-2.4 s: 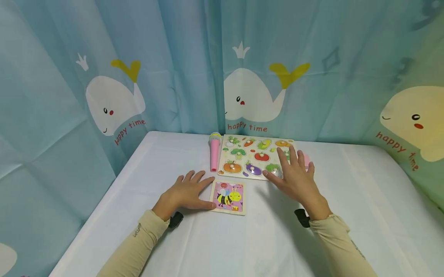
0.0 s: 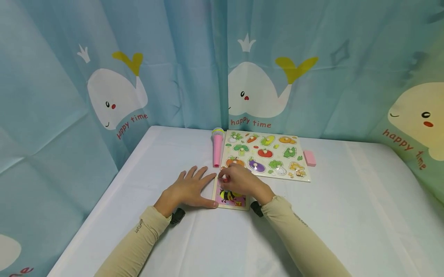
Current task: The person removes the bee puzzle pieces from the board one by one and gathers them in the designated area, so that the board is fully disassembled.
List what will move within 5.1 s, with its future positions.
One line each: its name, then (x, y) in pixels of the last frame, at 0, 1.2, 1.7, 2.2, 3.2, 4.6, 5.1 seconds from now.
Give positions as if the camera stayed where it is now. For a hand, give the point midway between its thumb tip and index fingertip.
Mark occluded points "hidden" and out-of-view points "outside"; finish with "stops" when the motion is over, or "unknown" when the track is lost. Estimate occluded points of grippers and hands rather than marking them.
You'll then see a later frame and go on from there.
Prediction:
pink corner jigsaw piece: (221, 182) (221, 182) (220, 181) (221, 180) (221, 178) (269, 173) (293, 174)
right hand: (229, 183) (227, 184) (227, 183) (230, 180) (233, 174) (281, 169) (305, 170)

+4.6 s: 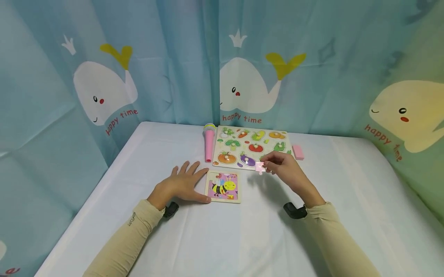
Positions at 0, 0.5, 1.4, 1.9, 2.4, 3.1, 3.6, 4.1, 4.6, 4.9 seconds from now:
pink corner jigsaw piece: (260, 167) (283, 168) (313, 167) (322, 168) stops
right hand: (271, 163) (294, 163) (325, 163) (336, 165) (335, 164) (332, 154) (309, 145) (280, 145) (255, 146) (243, 151)

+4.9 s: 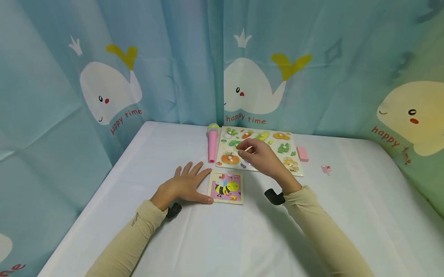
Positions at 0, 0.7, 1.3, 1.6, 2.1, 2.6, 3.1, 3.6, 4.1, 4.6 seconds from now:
pink jigsaw piece with red flower: (225, 176) (225, 176) hidden hidden hidden (224, 175) (226, 174) (235, 176) (236, 179) (234, 183)
right hand: (246, 152) (233, 172) (229, 180) (229, 180) (230, 179) (232, 174) (235, 173) (244, 169) (246, 181) (245, 183)

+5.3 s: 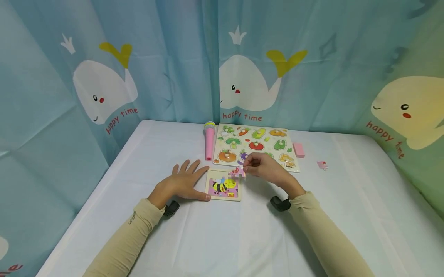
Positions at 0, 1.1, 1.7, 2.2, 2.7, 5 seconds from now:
pink jigsaw piece with red flower: (237, 172) (272, 158) (286, 155) (301, 152) (322, 156) hidden
right hand: (253, 169) (284, 156) (299, 152) (316, 149) (335, 151) unknown

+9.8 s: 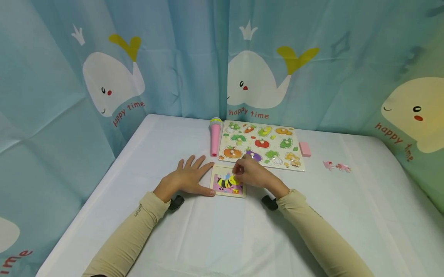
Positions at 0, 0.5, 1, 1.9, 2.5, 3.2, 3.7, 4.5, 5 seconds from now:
pink jigsaw piece with yellow tab: hidden (237, 167) (239, 166) (237, 169) (237, 170) (236, 170) (239, 169) (256, 162) (273, 160)
right hand: (243, 177) (243, 170) (247, 168) (247, 168) (247, 168) (246, 168) (248, 166) (266, 159) (284, 157)

